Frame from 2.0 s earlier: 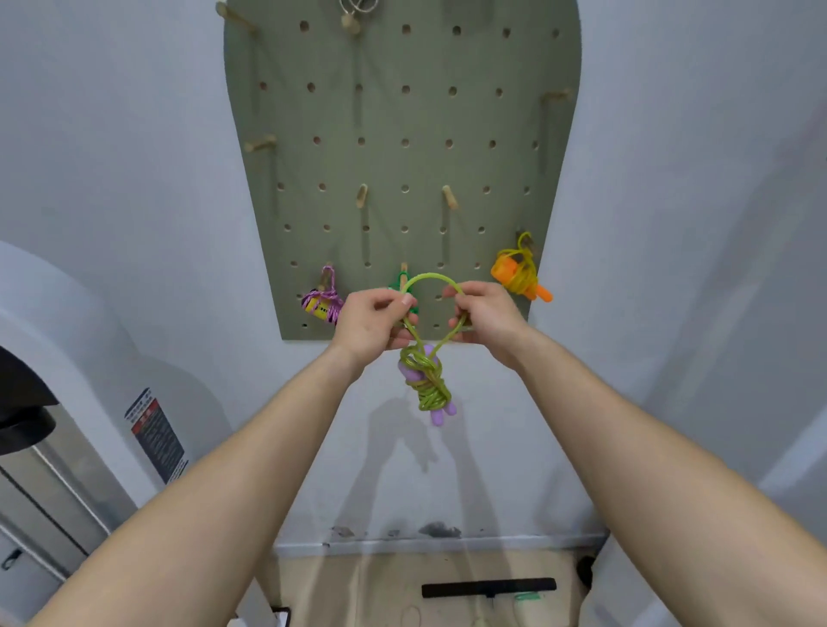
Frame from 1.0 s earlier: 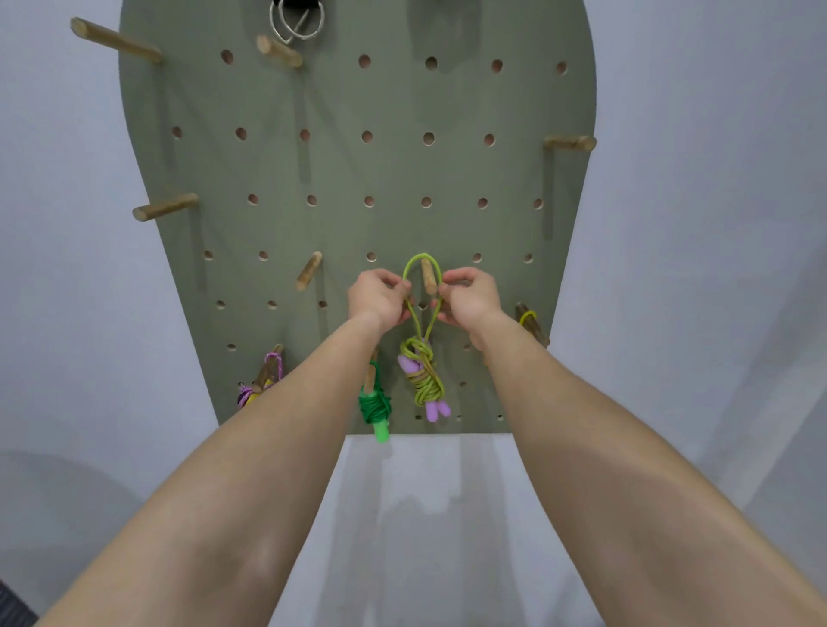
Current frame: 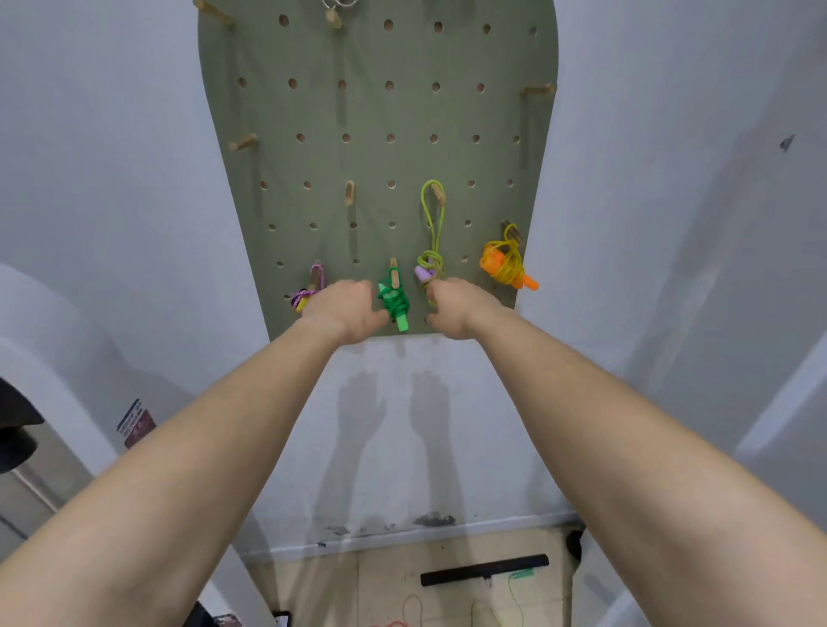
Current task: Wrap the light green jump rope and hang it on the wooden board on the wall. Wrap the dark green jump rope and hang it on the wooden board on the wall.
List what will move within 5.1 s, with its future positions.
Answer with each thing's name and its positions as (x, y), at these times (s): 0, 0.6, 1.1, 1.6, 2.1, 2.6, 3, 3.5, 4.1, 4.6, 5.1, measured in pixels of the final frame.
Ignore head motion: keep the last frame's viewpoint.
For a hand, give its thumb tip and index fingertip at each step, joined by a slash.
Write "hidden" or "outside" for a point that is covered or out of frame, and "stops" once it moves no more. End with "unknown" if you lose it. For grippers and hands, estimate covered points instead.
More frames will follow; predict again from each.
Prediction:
left hand: (383, 309)/(365, 300) (363, 492)/(353, 478) outside/(363, 613) outside outside outside outside outside outside outside outside
right hand: (433, 312)/(432, 296) (403, 486)/(402, 467) outside/(404, 607) outside outside outside outside outside outside outside outside

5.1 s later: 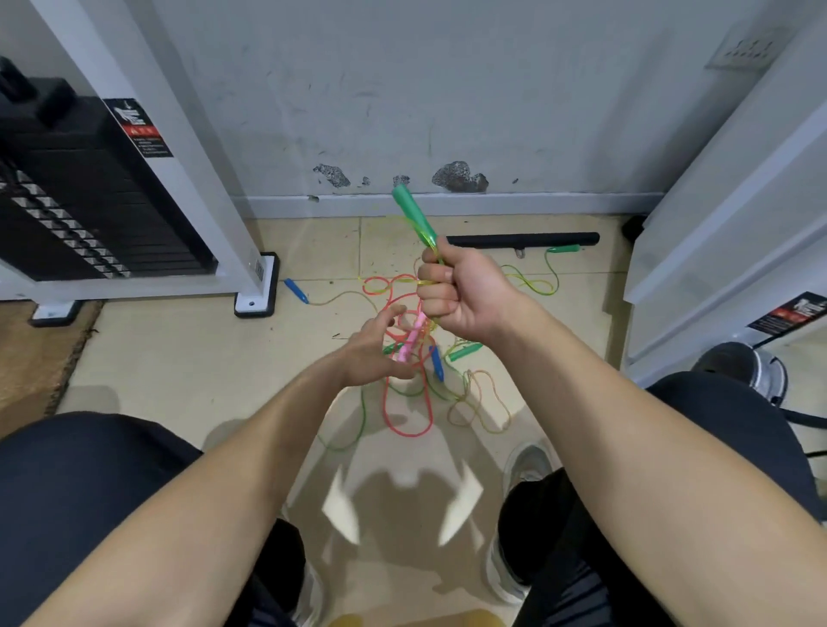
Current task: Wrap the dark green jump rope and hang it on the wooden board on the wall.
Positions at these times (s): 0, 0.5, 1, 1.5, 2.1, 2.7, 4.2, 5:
yellow jump rope with green handles: (426, 265) (500, 280) (431, 319) (401, 297) (428, 300) (414, 290) (411, 298) (440, 314)
left hand: (413, 375)/(404, 323) (393, 326)/(398, 351) (350, 223)/(375, 255) (467, 376)/(442, 356) (418, 304)/(402, 316) (319, 302)/(335, 320) (347, 249)/(371, 276) (463, 395)/(478, 425)
right hand: (433, 242)/(437, 261) (522, 238)/(505, 253) (436, 314)/(435, 328) (407, 241)/(410, 262) (472, 281)/(464, 296) (443, 291)/(445, 300) (435, 320)/(429, 320) (443, 218)/(450, 225)

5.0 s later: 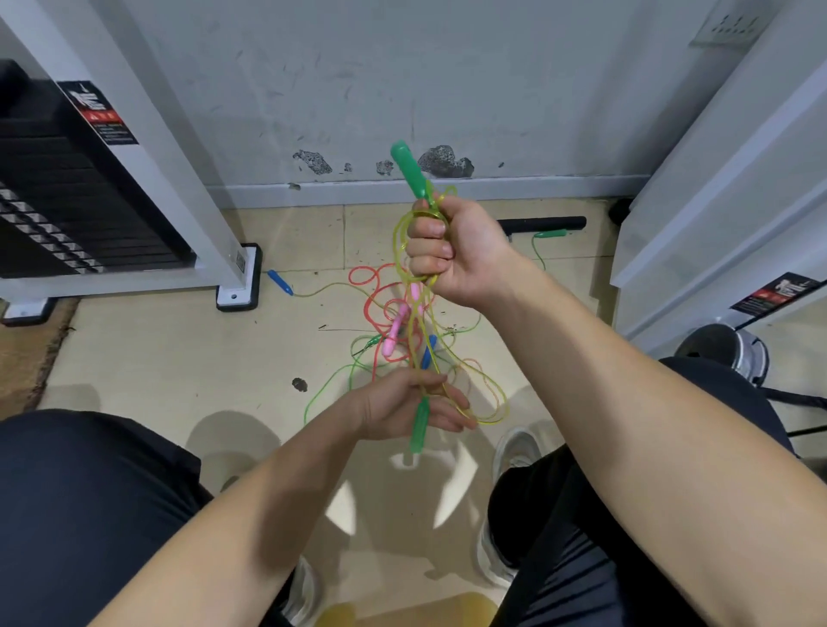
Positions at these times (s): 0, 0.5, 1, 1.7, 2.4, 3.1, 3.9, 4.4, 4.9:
yellow jump rope with green handles: (420, 304) (449, 323) (457, 323) (382, 328) (375, 329) (378, 326) (391, 342) (379, 308) (381, 304)
left hand: (447, 385)/(462, 414) (360, 337)/(352, 349) (366, 287)/(373, 296) (402, 277)/(421, 304) (399, 312)/(423, 295) (402, 288)/(415, 321) (412, 319)/(423, 318) (372, 269)/(395, 271) (369, 262)/(379, 249)
right hand: (421, 204)/(427, 211) (477, 278)/(484, 302) (505, 264)/(493, 259) (399, 298)/(388, 298) (405, 287)/(410, 304) (415, 293)/(418, 290) (411, 286)/(433, 287) (399, 291)/(387, 288) (393, 296)/(379, 277)

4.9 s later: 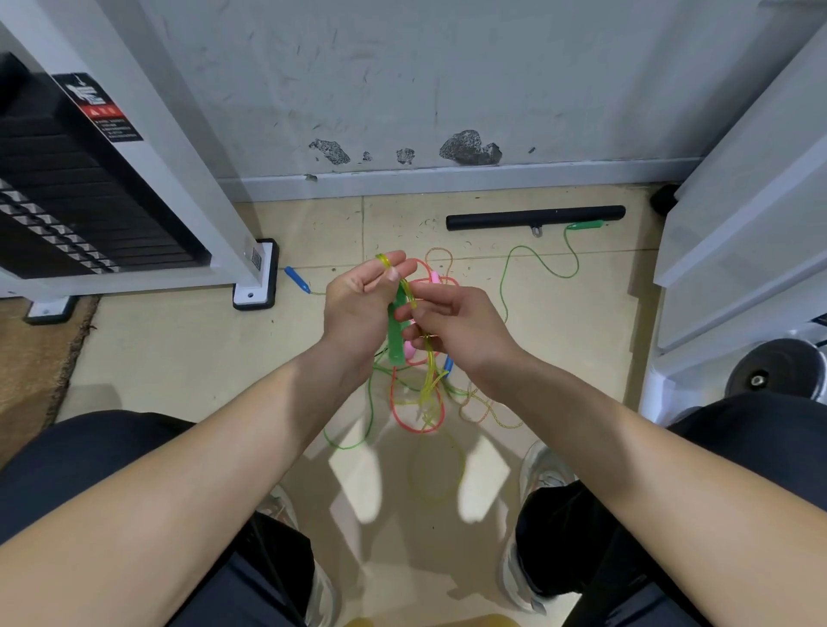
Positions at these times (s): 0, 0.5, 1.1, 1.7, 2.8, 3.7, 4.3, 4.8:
yellow jump rope with green handles: (403, 321) (408, 305) (408, 279) (404, 299) (399, 299) (382, 276) (415, 306) (412, 335)
left hand: (390, 272)/(401, 257) (392, 276)/(399, 246) (395, 260)/(387, 249) (382, 267)/(401, 249) (377, 273)/(384, 252) (369, 269)/(356, 260) (401, 285)/(399, 268) (408, 317)/(418, 287)
right hand: (417, 312)/(401, 292) (406, 309)/(396, 265) (399, 327)/(382, 286) (426, 326)/(423, 338) (412, 305)/(392, 304) (398, 322)/(386, 340) (427, 325)/(424, 326) (430, 313)/(430, 320)

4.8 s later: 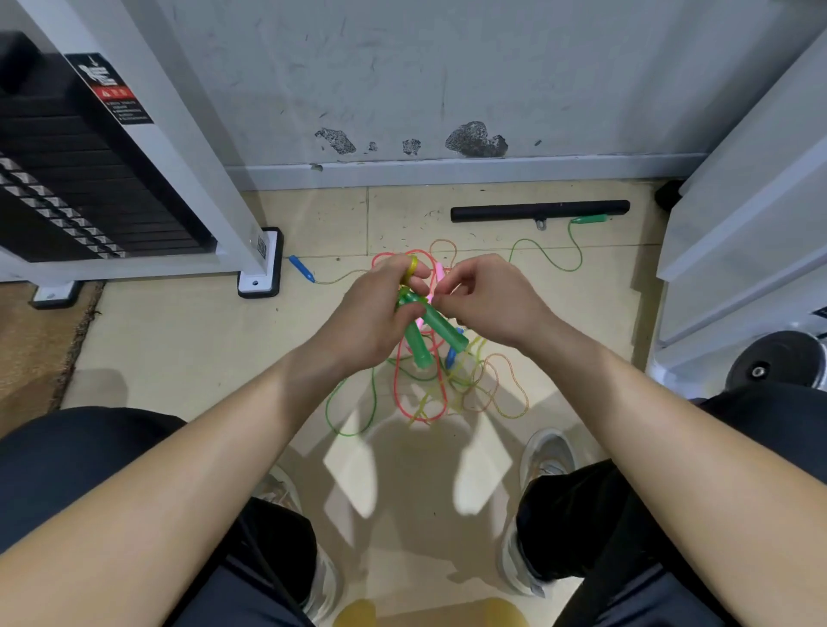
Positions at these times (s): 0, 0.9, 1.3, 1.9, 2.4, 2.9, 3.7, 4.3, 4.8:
yellow jump rope with green handles: (421, 319) (408, 278) (386, 260) (410, 302) (407, 295) (401, 264) (404, 277) (406, 286) (411, 283)
left hand: (418, 302)/(428, 273) (402, 263)/(381, 259) (381, 244)/(356, 227) (416, 297)/(413, 261) (412, 270)/(384, 263) (394, 251)/(375, 245) (410, 276)/(394, 240) (401, 265)/(374, 262) (405, 264)/(392, 256)
right hand: (439, 298)/(438, 305) (411, 314)/(397, 279) (406, 319)/(401, 340) (444, 290)/(432, 295) (413, 306)/(404, 294) (409, 315)/(402, 347) (427, 292)/(417, 284) (406, 311)/(391, 288) (422, 300)/(457, 337)

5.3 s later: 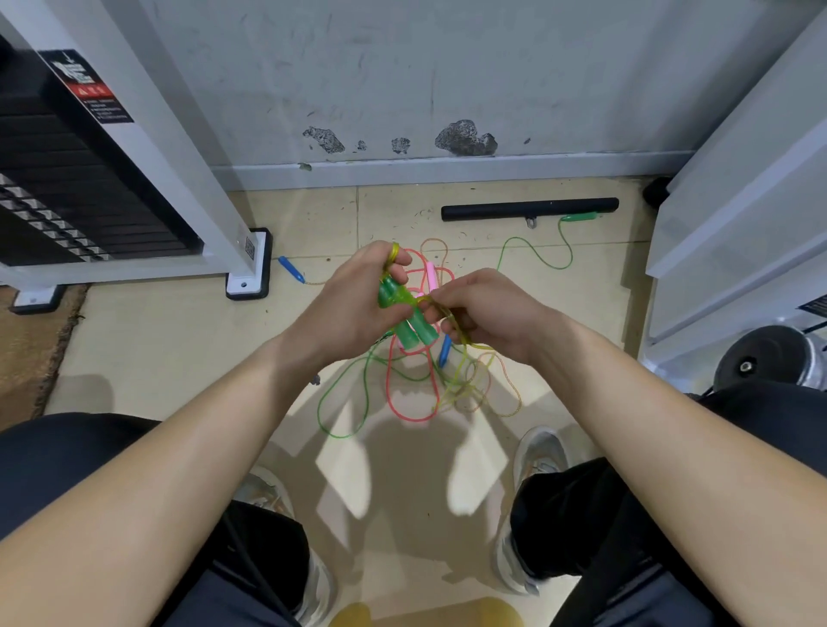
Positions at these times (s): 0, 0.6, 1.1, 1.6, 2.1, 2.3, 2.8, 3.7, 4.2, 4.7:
yellow jump rope with green handles: (406, 308) (402, 273) (401, 287) (397, 285) (395, 288) (382, 274) (392, 288) (385, 277) stops
left hand: (410, 305)/(408, 260) (398, 256)/(368, 254) (403, 268)/(382, 244) (410, 291)/(383, 245) (398, 269)/(370, 271) (378, 255)/(346, 261) (394, 265)/(379, 261) (405, 269)/(361, 238) (393, 265)/(354, 237) (383, 249)/(357, 237)
right hand: (435, 301)/(424, 317) (403, 299)/(403, 303) (419, 303)/(455, 329) (425, 289)/(417, 312) (405, 321)/(393, 280) (392, 326)/(385, 305) (410, 304)/(441, 335) (421, 283)/(409, 287) (429, 267)/(410, 278) (428, 301)/(417, 294)

